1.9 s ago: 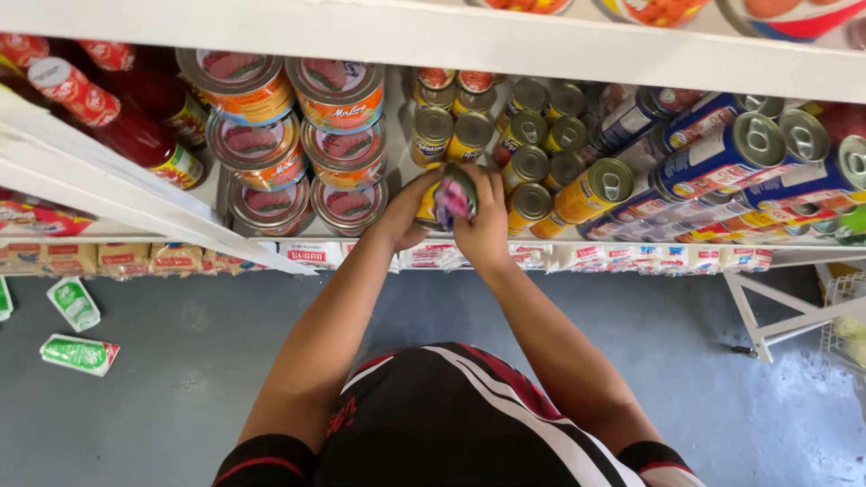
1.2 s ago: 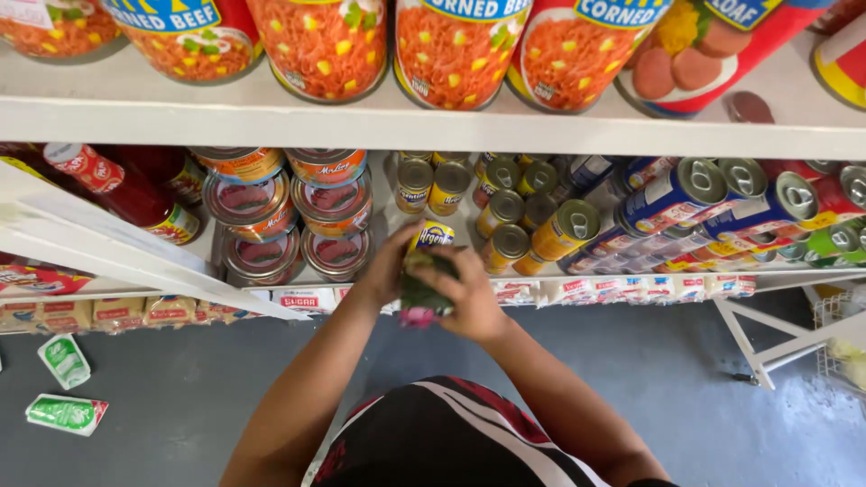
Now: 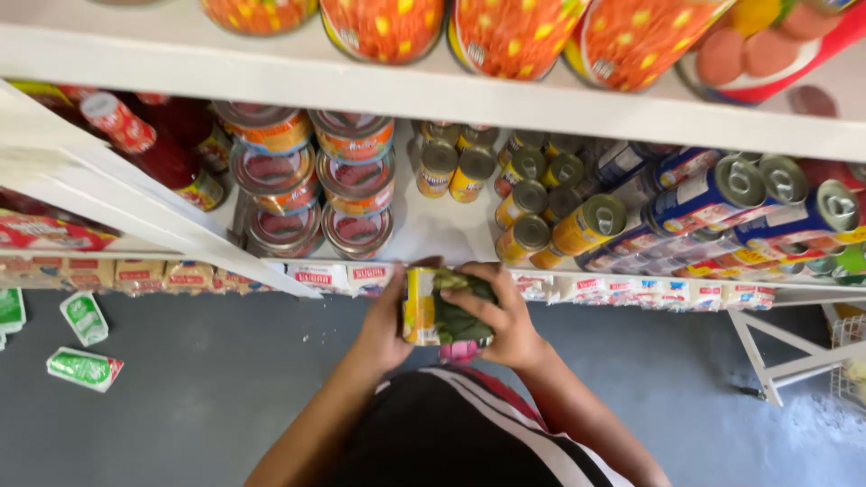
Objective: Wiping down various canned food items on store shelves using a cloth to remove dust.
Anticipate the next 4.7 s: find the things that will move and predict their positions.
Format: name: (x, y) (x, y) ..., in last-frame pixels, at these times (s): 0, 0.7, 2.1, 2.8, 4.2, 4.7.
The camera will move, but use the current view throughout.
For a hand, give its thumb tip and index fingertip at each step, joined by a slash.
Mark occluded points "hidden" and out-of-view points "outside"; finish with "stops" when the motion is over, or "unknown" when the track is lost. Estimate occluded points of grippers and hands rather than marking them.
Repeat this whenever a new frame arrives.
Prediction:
green and pink patterned cloth: (463, 314) (468, 339) (460, 365) (451, 376) (481, 294) (443, 362)
yellow Argentina can with pull tab: (422, 306) (414, 322) (422, 303) (421, 309) (433, 293) (417, 281)
left hand: (389, 261)/(433, 254) (398, 291)/(427, 276) (394, 266)/(425, 256) (414, 275)/(432, 262) (391, 247)/(435, 253) (408, 249)/(413, 246)
right hand: (440, 338)/(440, 293) (463, 362)/(447, 319) (433, 377)/(446, 333) (429, 385)/(436, 343) (448, 327)/(463, 272) (430, 383)/(427, 327)

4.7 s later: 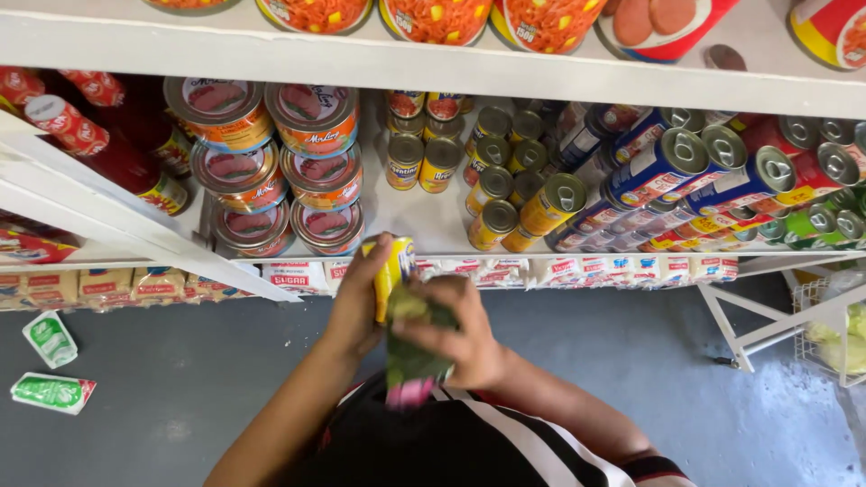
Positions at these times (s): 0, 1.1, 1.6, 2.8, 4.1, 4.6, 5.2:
green and pink patterned cloth: (417, 346) (434, 282) (424, 344) (447, 328) (459, 277) (435, 298) (448, 298)
yellow Argentina can with pull tab: (391, 275) (392, 287) (393, 281) (416, 281) (386, 262) (374, 254) (413, 286)
left hand: (379, 243)/(386, 241) (389, 260)/(396, 251) (365, 246)/(401, 245) (397, 260)/(423, 255) (407, 263)/(359, 232) (396, 259)/(347, 228) (420, 311)/(413, 258)
right hand: (405, 368)/(399, 314) (426, 309)/(421, 257) (414, 372)/(405, 313) (438, 353)/(426, 301) (448, 283)/(444, 269) (426, 302)/(424, 286) (438, 307)/(422, 280)

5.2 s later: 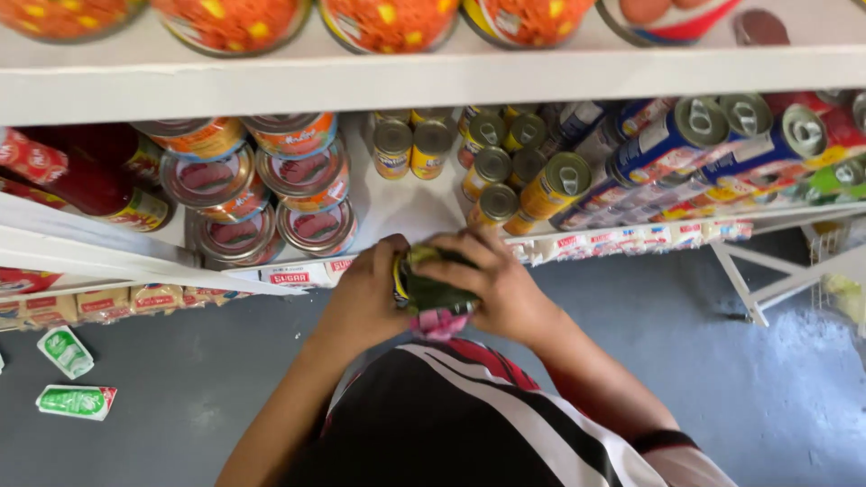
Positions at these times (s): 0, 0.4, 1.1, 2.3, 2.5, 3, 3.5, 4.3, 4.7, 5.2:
green and pink patterned cloth: (441, 291) (478, 307) (475, 288) (531, 262) (521, 259) (517, 259) (446, 244) (444, 225) (416, 273) (427, 242)
yellow Argentina can with pull tab: (405, 279) (442, 230) (582, 191) (566, 184) (556, 187) (554, 184) (505, 198) stops
yellow Argentina can with plain lid: (392, 149) (392, 149) (392, 149) (392, 149) (392, 149) (392, 149) (392, 149) (395, 198) (375, 222) (403, 280)
left hand: (416, 302)/(403, 248) (455, 243)/(415, 195) (536, 212)/(491, 163) (529, 228)/(498, 165) (519, 228)/(493, 167) (513, 227)/(489, 165) (397, 182)/(359, 149) (410, 220)/(382, 183) (366, 225)/(355, 177) (368, 247)/(381, 202)
right hand: (430, 302)/(412, 274) (470, 316)/(466, 260) (495, 312)/(518, 221) (545, 285)/(580, 209) (531, 280)/(568, 205) (528, 281)/(562, 208) (456, 266)/(452, 202) (432, 235)/(452, 180) (408, 307)/(402, 255) (415, 281)/(398, 244)

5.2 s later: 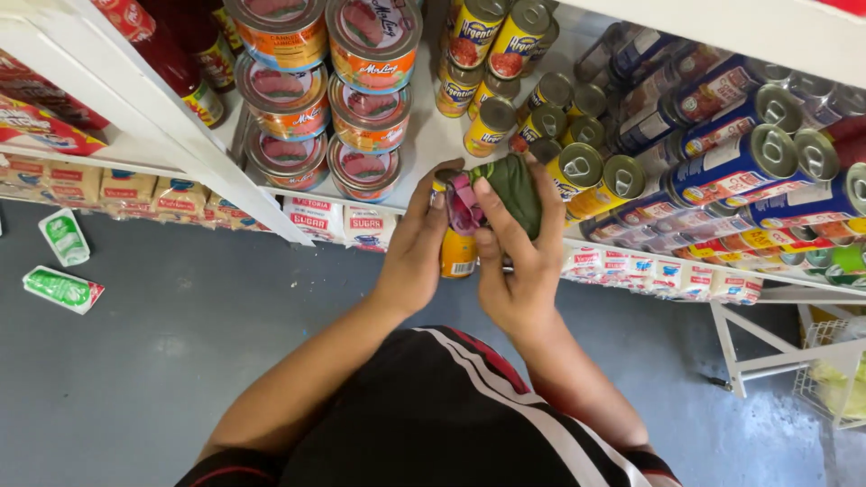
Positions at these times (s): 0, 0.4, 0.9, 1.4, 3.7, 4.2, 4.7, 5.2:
green and pink patterned cloth: (494, 199) (468, 232) (469, 244) (478, 217) hidden (484, 275) (470, 295) (466, 294)
yellow Argentina can with plain lid: (457, 233) (449, 202) (440, 194) (433, 255) (421, 292) (432, 292) (409, 281) (418, 304)
left hand: (438, 189)/(452, 155) (428, 179)/(437, 143) (424, 168)/(438, 143) (461, 275)/(439, 207) (421, 295)/(431, 276) (458, 318)/(451, 265) (420, 307)/(419, 253) (438, 315)/(434, 274)
right hand: (470, 235)/(467, 194) (458, 259)/(448, 221) (461, 263)/(452, 230) (472, 247)/(450, 220) (488, 322)/(470, 313) (480, 300)/(458, 270) (469, 323)/(447, 275) (474, 310)/(446, 275)

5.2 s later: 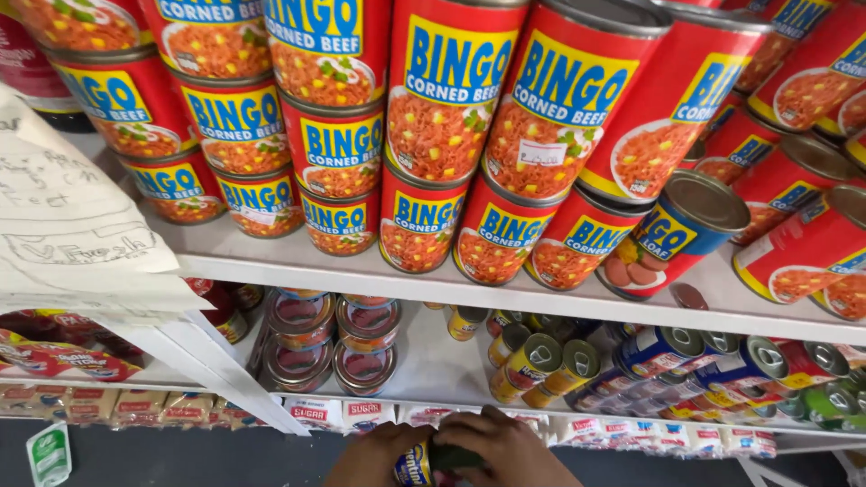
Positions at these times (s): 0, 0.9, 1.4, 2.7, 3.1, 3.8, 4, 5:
green and pink patterned cloth: (457, 457) (449, 486) (463, 455) (464, 437) (445, 462) (407, 449) (448, 422) (452, 443)
yellow Argentina can with plain lid: (415, 465) (397, 463) (427, 458) (429, 458) (405, 452) (391, 387) (407, 427) (391, 430)
left hand: (434, 478)/(429, 434) outside/(407, 425) (440, 484)/(435, 420) (444, 485)/(437, 425) outside/(428, 417) (365, 371)/(380, 355) (395, 386)/(417, 373) (410, 427)/(379, 387)
right hand: (466, 473)/(438, 439) outside/(433, 470) (470, 464)/(446, 432) (471, 461)/(441, 436) outside/(425, 467) (402, 480)/(387, 458) (440, 441)/(430, 412) (449, 441)/(439, 440)

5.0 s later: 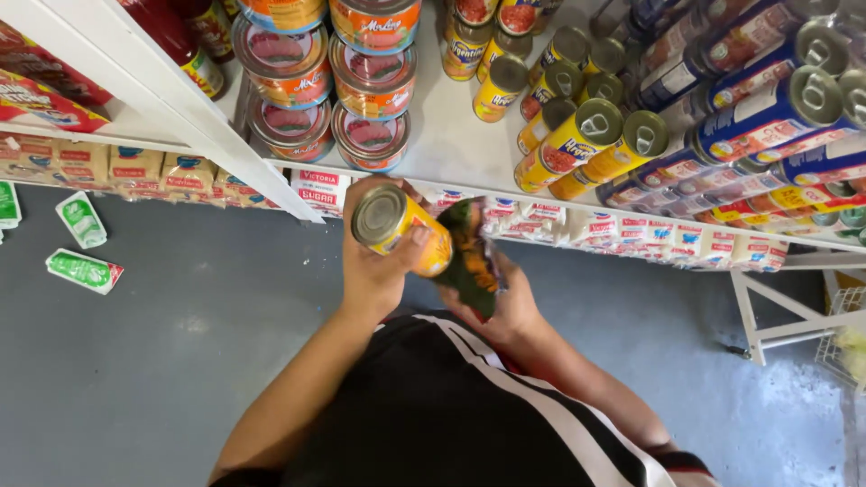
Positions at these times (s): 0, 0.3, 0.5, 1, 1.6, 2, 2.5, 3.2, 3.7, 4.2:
green and pink patterned cloth: (471, 257) (465, 254) (486, 248) (459, 246) (470, 245) (471, 279) (491, 242) (549, 222) (623, 217) (750, 160)
yellow Argentina can with plain lid: (402, 231) (399, 232) (401, 230) (425, 248) (440, 273) (439, 246) (460, 238) (495, 224) (590, 156) (723, 62)
left hand: (427, 228)/(387, 181) (431, 236)/(394, 185) (434, 251)/(408, 198) (439, 275)/(426, 219) (457, 297)/(444, 227) (467, 287)/(456, 228) (456, 280)/(450, 223) (526, 247)/(501, 191) (617, 218)/(614, 108) (736, 91)/(719, 35)
right hand: (468, 254)/(456, 254) (447, 298)/(445, 261) (474, 265)/(495, 229) (445, 250)/(456, 207) (468, 249)/(469, 205) (472, 274)/(464, 233) (493, 252)/(475, 226) (535, 232)/(549, 187) (595, 234)/(638, 169) (733, 163)/(846, 57)

